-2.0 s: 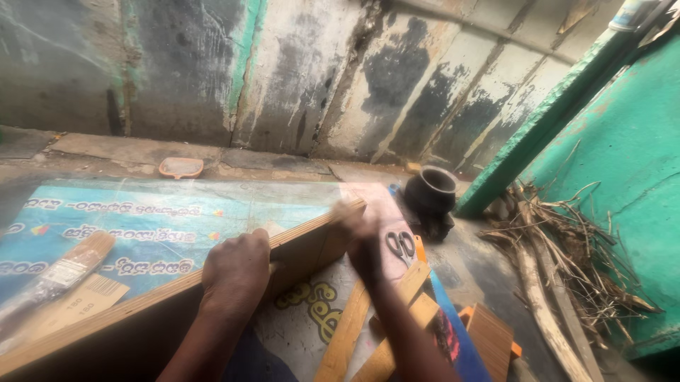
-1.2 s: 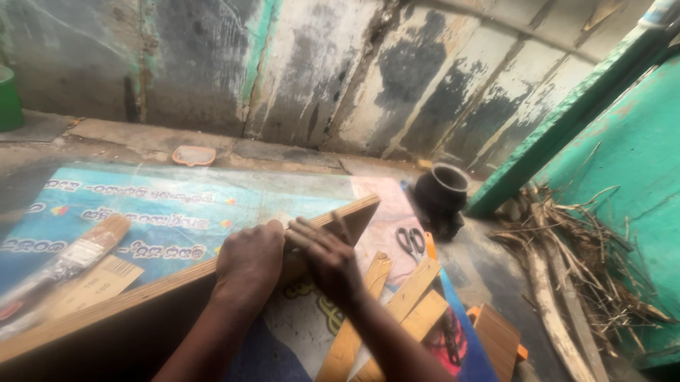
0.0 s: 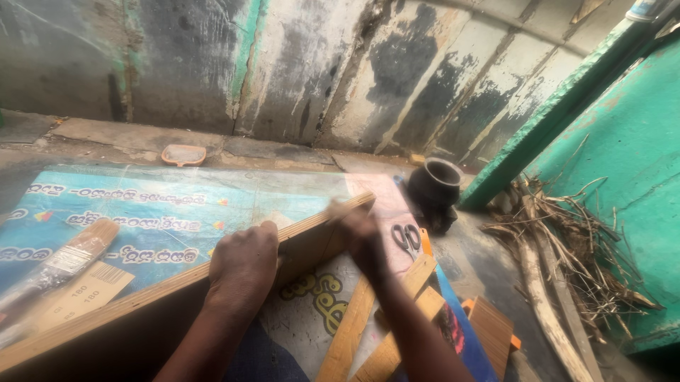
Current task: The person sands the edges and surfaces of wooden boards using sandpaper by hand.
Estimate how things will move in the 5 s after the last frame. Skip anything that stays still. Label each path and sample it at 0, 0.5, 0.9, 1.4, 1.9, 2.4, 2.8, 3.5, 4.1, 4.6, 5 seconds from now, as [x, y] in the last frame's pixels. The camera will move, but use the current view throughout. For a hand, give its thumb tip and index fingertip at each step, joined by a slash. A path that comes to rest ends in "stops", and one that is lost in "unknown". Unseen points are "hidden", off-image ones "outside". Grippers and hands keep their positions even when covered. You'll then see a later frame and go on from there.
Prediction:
large plywood board: [191, 308] [196, 305] [198, 301] [198, 301] [194, 303] [195, 304] [196, 307] [177, 311] [156, 317] [155, 313] [156, 308]
small piece of sandpaper: [338, 209] [298, 225] [327, 214] [369, 196] [361, 191] [359, 197] [332, 213] [336, 205] [322, 213] [323, 219] [316, 251]
left hand: [274, 251]/[262, 248] [266, 243]/[262, 246] [278, 257]/[262, 248] [283, 260]/[261, 250] [280, 256]/[263, 247] [277, 256]/[261, 248] [279, 260]/[261, 249] [224, 284]/[203, 259] [284, 246]/[275, 235] [286, 248]/[274, 232] [290, 250]/[272, 233]
right hand: [341, 216]/[332, 214] [311, 237]/[303, 231] [333, 227]/[319, 218] [370, 206]/[361, 200] [361, 200]/[353, 197] [355, 207]/[344, 207] [340, 218]/[330, 216] [340, 214]/[332, 203] [327, 227]/[319, 210] [323, 233]/[315, 216] [320, 260]/[303, 249]

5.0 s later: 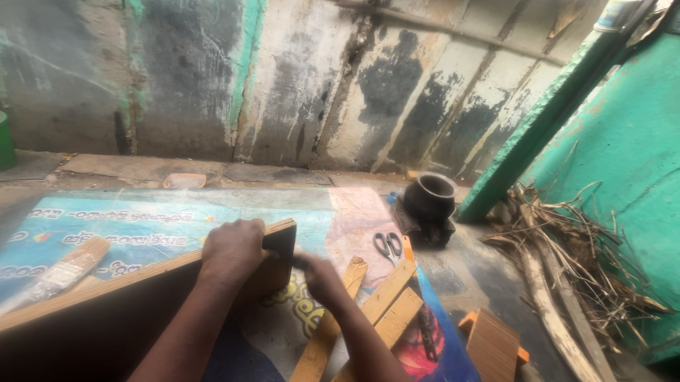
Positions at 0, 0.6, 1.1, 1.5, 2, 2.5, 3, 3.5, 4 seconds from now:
large plywood board: [143, 313] [144, 319] [142, 314] [146, 315] [147, 317] [149, 312] [152, 315] [146, 327] [143, 322]
small piece of sandpaper: [299, 260] [302, 244] [298, 259] [300, 256] [299, 279] [299, 274] [301, 271] [304, 251] [304, 235]
right hand: [302, 268]/[286, 259] [304, 255]/[291, 235] [306, 266]/[289, 252] [307, 263]/[291, 250] [309, 280]/[291, 267] [309, 283]/[290, 273] [310, 275]/[291, 266] [309, 255]/[297, 237] [309, 253]/[296, 232]

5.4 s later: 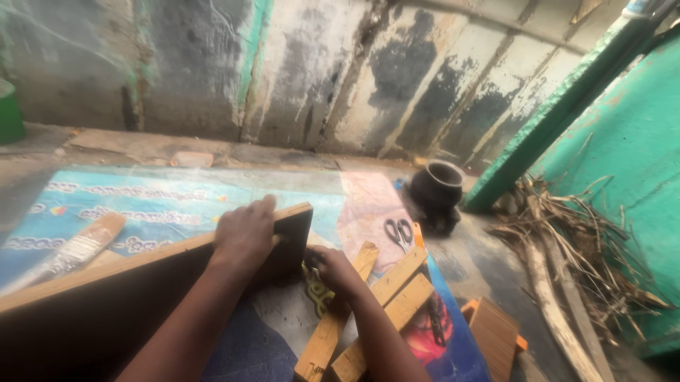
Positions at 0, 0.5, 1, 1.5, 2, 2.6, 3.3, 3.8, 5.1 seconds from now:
large plywood board: [154, 292] [143, 293] [249, 263] [279, 250] [283, 251] [329, 238] [293, 233] [293, 238] [283, 222]
small piece of sandpaper: [310, 257] [316, 248] [374, 204] [348, 213] [347, 216] [362, 215] hidden hidden [306, 238]
left hand: [279, 244]/[261, 218] [134, 292]/[101, 272] [305, 225]/[294, 219] [245, 251]/[221, 224] [158, 286]/[157, 254] [259, 257]/[252, 250] [287, 317]/[282, 306] [304, 234]/[313, 227] [274, 180]/[273, 184]
right hand: [320, 266]/[303, 251] [321, 254]/[311, 241] [375, 218]/[373, 201] [359, 232]/[347, 209] [356, 231]/[346, 213] [364, 226]/[360, 209] [316, 237]/[304, 209] [314, 244]/[303, 235] [312, 246]/[302, 230]

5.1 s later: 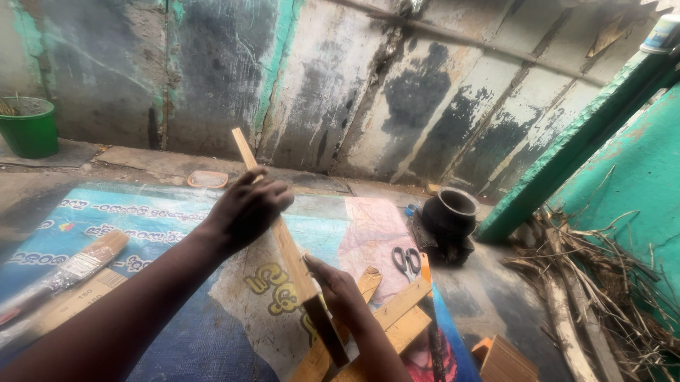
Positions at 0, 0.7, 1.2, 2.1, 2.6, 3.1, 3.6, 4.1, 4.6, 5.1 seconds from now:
large plywood board: [285, 244] [303, 249] [296, 248] [276, 271] [216, 230] [203, 212] [207, 208] [225, 223] [234, 230] [240, 231]
small piece of sandpaper: [308, 261] [358, 241] [349, 247] [345, 250] [347, 250] [349, 259] [373, 244] [409, 236] [388, 288] [381, 305]
left hand: [278, 202]/[276, 206] [310, 228]/[305, 233] [299, 271]/[304, 242] [320, 294]/[300, 267] [267, 239]/[254, 229] [264, 230]/[263, 224] [310, 221]/[293, 214] [341, 246]/[325, 234] [349, 244]/[324, 236] [347, 248]/[325, 236]
right hand: [313, 270]/[304, 252] [366, 248]/[362, 233] [355, 254]/[352, 238] [350, 255]/[348, 241] [352, 257]/[350, 241] [351, 259]/[346, 246] [374, 249]/[365, 239] [414, 242]/[409, 228] [397, 303]/[394, 272] [386, 311]/[385, 283]

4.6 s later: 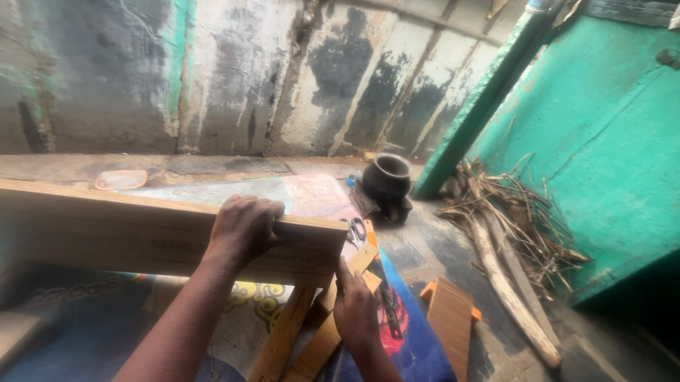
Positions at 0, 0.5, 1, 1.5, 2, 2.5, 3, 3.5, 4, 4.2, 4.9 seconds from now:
small piece of sandpaper: [342, 266] [338, 283] [339, 288] [338, 289] [338, 291] [341, 286] [341, 286] [343, 281] [340, 286] [354, 256] [354, 224]
right hand: [352, 279]/[345, 249] [343, 288]/[338, 262] [343, 294]/[338, 269] [343, 294]/[336, 269] [342, 296]/[339, 271] [342, 295]/[339, 271] [343, 289]/[340, 265] [345, 280]/[345, 259] [344, 285]/[342, 264] [353, 262]/[353, 246] [352, 235]/[353, 216]

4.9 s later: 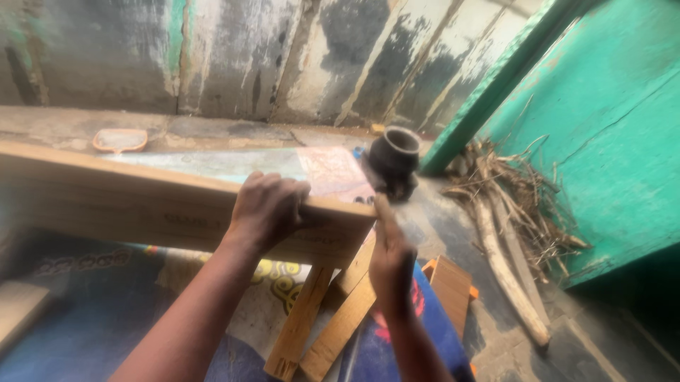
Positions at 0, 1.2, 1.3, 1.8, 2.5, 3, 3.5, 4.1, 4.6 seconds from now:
small piece of sandpaper: [379, 204] [365, 254] [359, 269] [357, 264] [381, 221] [381, 208] [378, 220] [383, 207] [377, 215]
right hand: [377, 215]/[379, 195] [366, 258]/[364, 236] [364, 270]/[359, 246] [364, 269]/[356, 243] [380, 248]/[377, 227] [380, 230]/[379, 214] [375, 244]/[376, 222] [378, 234]/[383, 209] [378, 252]/[379, 230]

